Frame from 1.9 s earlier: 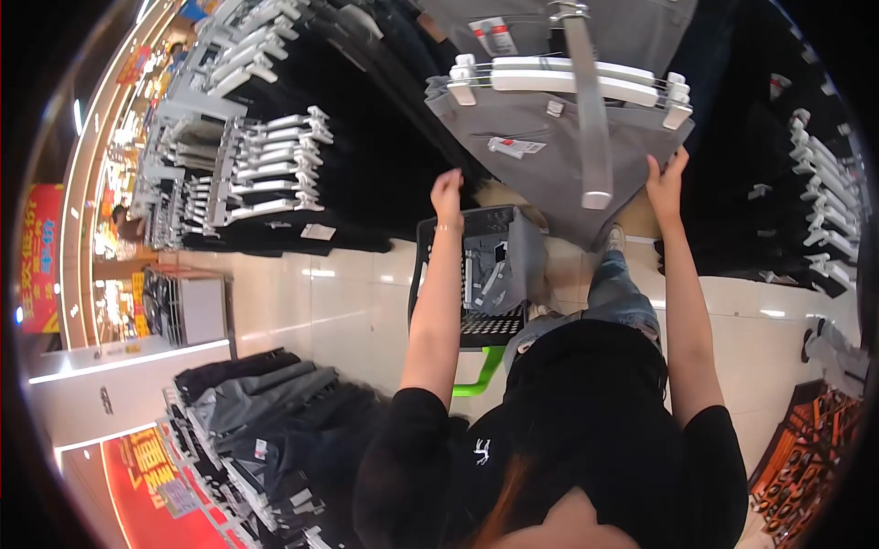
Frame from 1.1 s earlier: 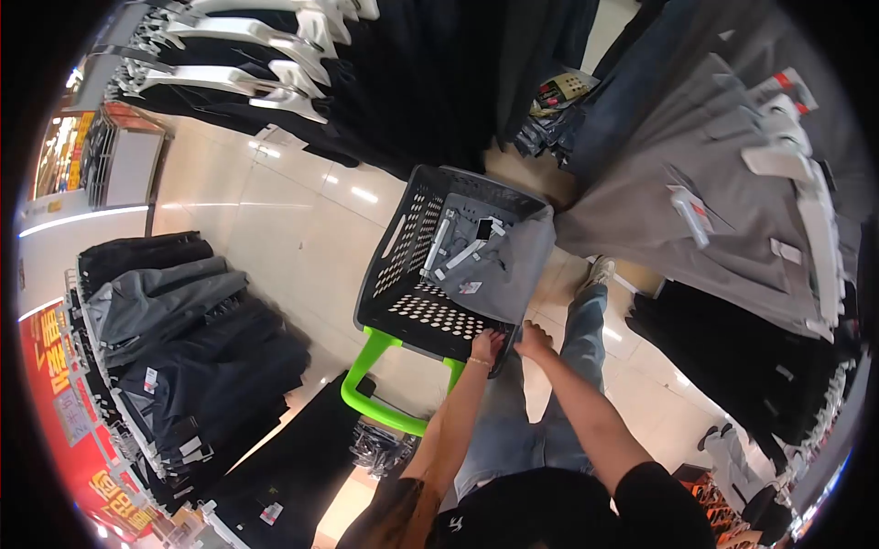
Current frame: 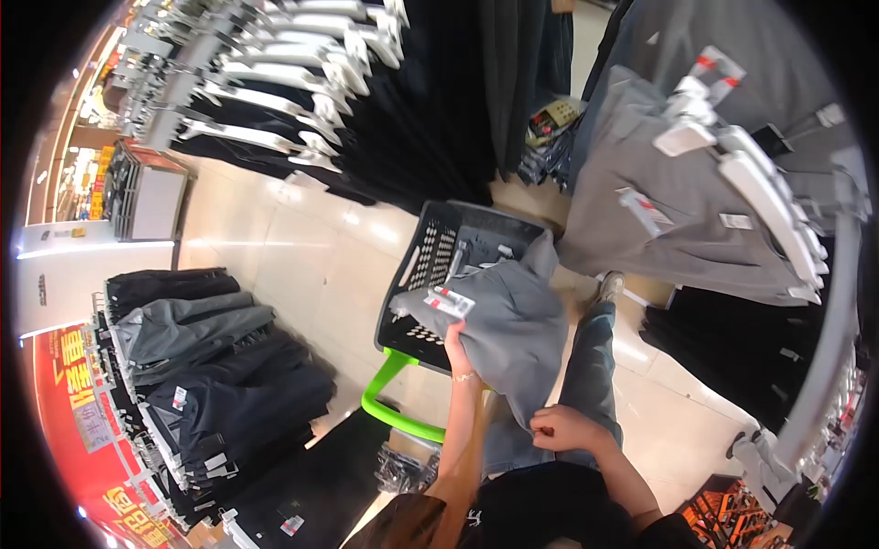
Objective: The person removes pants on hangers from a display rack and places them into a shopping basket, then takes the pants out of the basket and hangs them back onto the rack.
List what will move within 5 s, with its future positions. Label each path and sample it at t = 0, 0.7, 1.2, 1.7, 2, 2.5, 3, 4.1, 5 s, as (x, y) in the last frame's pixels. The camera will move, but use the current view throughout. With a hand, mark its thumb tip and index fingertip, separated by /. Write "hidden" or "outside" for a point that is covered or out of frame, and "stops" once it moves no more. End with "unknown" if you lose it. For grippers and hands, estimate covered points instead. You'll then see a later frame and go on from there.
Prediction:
gray pants on white clip hanger: (501, 323) (561, 505) outside outside outside (712, 465) (712, 318) (693, 279) (681, 283)
left hand: (462, 322)/(475, 312) (449, 514)/(473, 470) outside/(453, 522) (432, 546)/(492, 504) (411, 541)/(466, 513) (606, 410)/(613, 359) (643, 209)/(623, 170) (639, 211)/(608, 157) (580, 240)/(563, 213)
right hand: (539, 438)/(547, 432) (691, 346)/(615, 346) (724, 514)/(773, 488) (748, 523)/(789, 469) (731, 543)/(747, 491) (792, 454)/(810, 403) (782, 329)/(798, 312) (749, 321)/(780, 304) (751, 327)/(773, 304)

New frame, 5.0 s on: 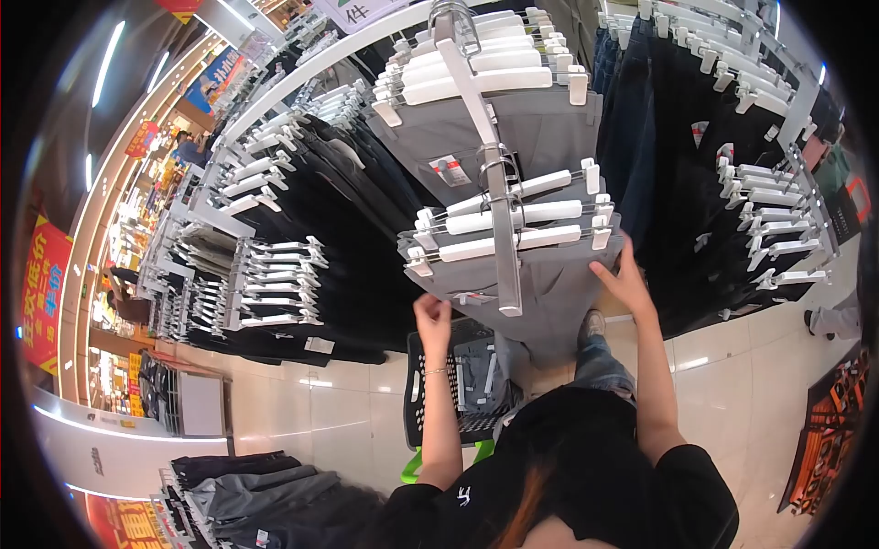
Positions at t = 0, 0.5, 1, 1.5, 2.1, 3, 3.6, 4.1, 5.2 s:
gray pants on white clip hanger: (529, 284) (528, 263) (542, 261) (541, 273) (537, 271) (514, 265) stops
gray pants on white clip hanger: (488, 373) (488, 373) (488, 373) (488, 373) (488, 373) (488, 373) (488, 373) (470, 367) (461, 402)
black shopping basket with green handle: (464, 384) (464, 384) (464, 384) (464, 384) (464, 384) (442, 388) (442, 390) (439, 392) (417, 400)
left hand: (447, 303)/(433, 296) (472, 234)/(433, 199) (474, 219)/(445, 185) (472, 237)/(441, 204) (474, 242)/(440, 212) (476, 444)/(468, 446) (487, 444)/(479, 447) (486, 445)/(478, 448) (438, 404)/(437, 389)
right hand: (593, 266)/(610, 235) (578, 234)/(606, 181) (582, 226)/(607, 191) (582, 278)/(587, 263) (586, 279)/(594, 267) (547, 368)/(552, 360) (507, 375)/(520, 374) (500, 374)/(504, 372) (564, 379)/(577, 373)

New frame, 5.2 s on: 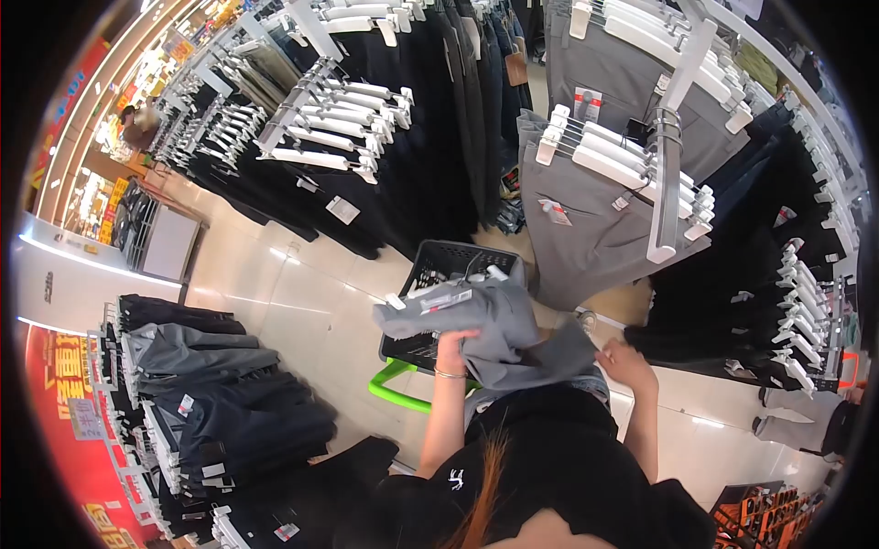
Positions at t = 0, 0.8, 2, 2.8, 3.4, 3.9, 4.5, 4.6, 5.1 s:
gray pants on white clip hanger: (481, 329) (546, 368) (640, 356) (600, 324) (571, 263) (582, 227) (618, 223) (625, 223) (597, 243)
left hand: (464, 322)/(468, 306) (486, 381)/(507, 355) (571, 297)/(567, 277) (552, 279)/(539, 266) (525, 219)/(517, 214) (537, 181)/(529, 175) (546, 173)/(540, 170) (547, 168)/(539, 163) (532, 165)/(518, 149)
right hand: (597, 349)/(607, 349) (662, 362)/(638, 314) (711, 423)/(688, 380) (679, 327)/(675, 302) (664, 242)/(662, 226) (664, 207)/(664, 202) (669, 214)/(677, 204) (671, 218)/(680, 205) (675, 272)/(720, 263)

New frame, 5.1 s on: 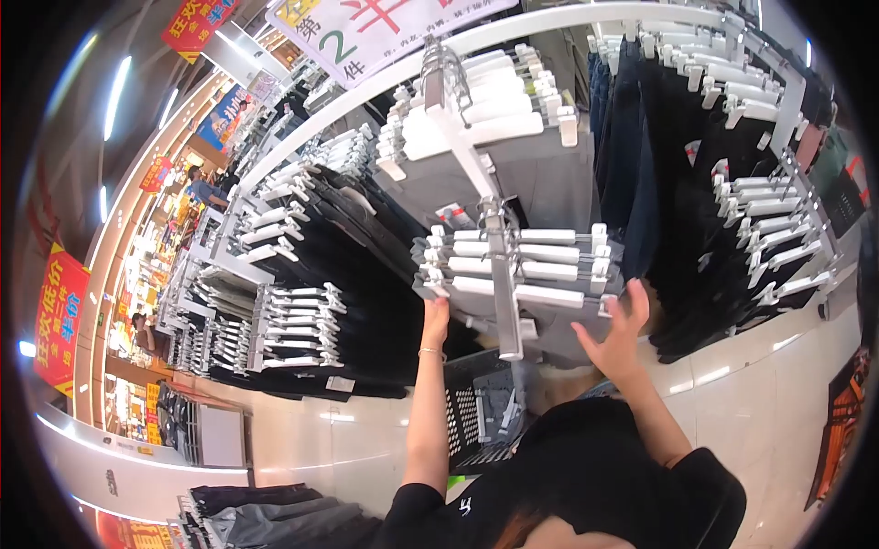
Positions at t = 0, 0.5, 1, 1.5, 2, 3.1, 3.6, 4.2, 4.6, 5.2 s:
gray pants on white clip hanger: (529, 323) (556, 309) (551, 317) (525, 350) (495, 336) (533, 330) (530, 315) stops
gray pants on white clip hanger: (497, 409) (497, 409) (497, 409) (497, 409) (497, 409) (497, 409) (535, 396) (489, 402) (478, 408) (494, 434)
left hand: (441, 294)/(433, 279) (469, 301)/(459, 286) (474, 317)/(467, 309) (497, 367)/(492, 346) (505, 351)/(496, 341) (517, 360)/(517, 357) (526, 426)/(533, 431) (489, 407)/(496, 416) (480, 423)/(485, 424) (453, 444)/(443, 434)
right hand: (582, 324)/(607, 297) (582, 304)/(587, 268) (582, 322)/(584, 303) (587, 326)/(595, 313) (584, 326)/(594, 311) (588, 320)/(597, 314) (515, 395)/(516, 394) (507, 414)/(492, 394) (495, 414)/(486, 409) (531, 451)/(508, 460)

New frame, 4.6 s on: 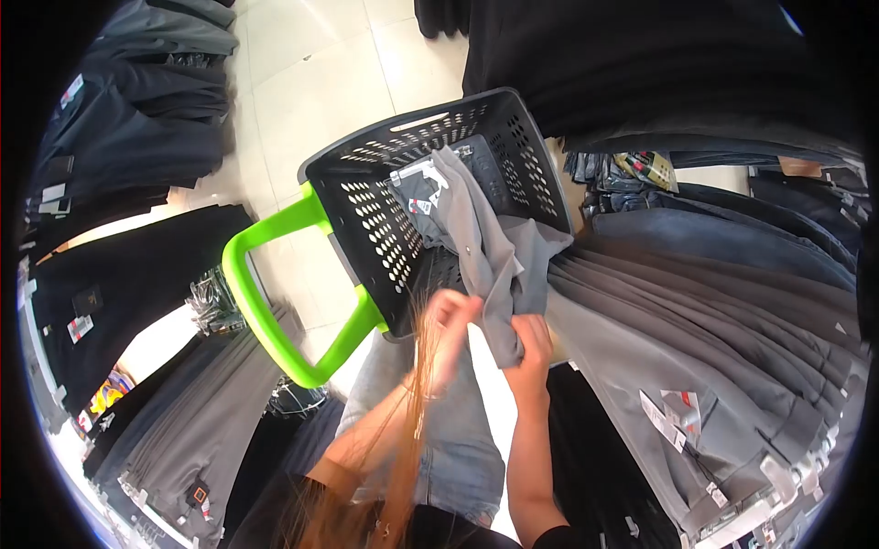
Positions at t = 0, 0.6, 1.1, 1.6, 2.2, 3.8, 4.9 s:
gray pants on white clip hanger: (488, 254) (474, 412) outside outside outside (665, 396) (665, 396)
gray pants on white clip hanger: hidden hidden hidden (450, 241) (450, 241) (450, 241) (458, 221)
left hand: (475, 308)/(469, 306) (442, 373)/(457, 321) unknown
right hand: (501, 336)/(511, 319) (479, 511)/(456, 503) outside/(648, 548) outside outside (556, 447)/(559, 438) (516, 293)/(508, 297)

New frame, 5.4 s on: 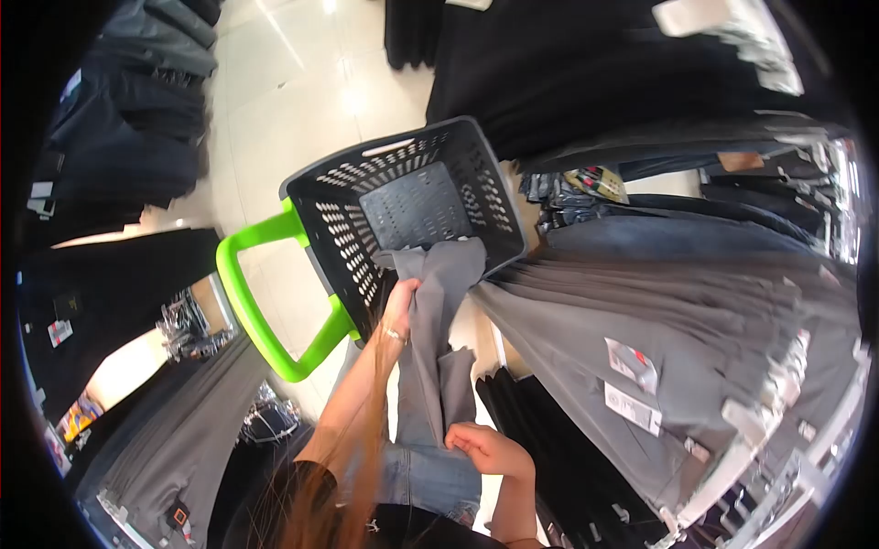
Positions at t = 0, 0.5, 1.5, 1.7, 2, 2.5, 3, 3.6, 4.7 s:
gray pants on white clip hanger: (437, 316) (454, 449) (455, 520) (502, 536) outside outside outside (647, 522) (659, 496)
left hand: (422, 286)/(431, 285) (392, 512)/(445, 458) outside (385, 504)/(413, 481) outside/(630, 505) outside (691, 546)/(702, 527) (736, 423)/(765, 389) (739, 396)/(768, 315)
right hand: (456, 445)/(454, 448) (589, 408)/(564, 379) (554, 490)/(573, 490) outside outside outside outside (663, 534)/(671, 539) (676, 515)/(692, 517)

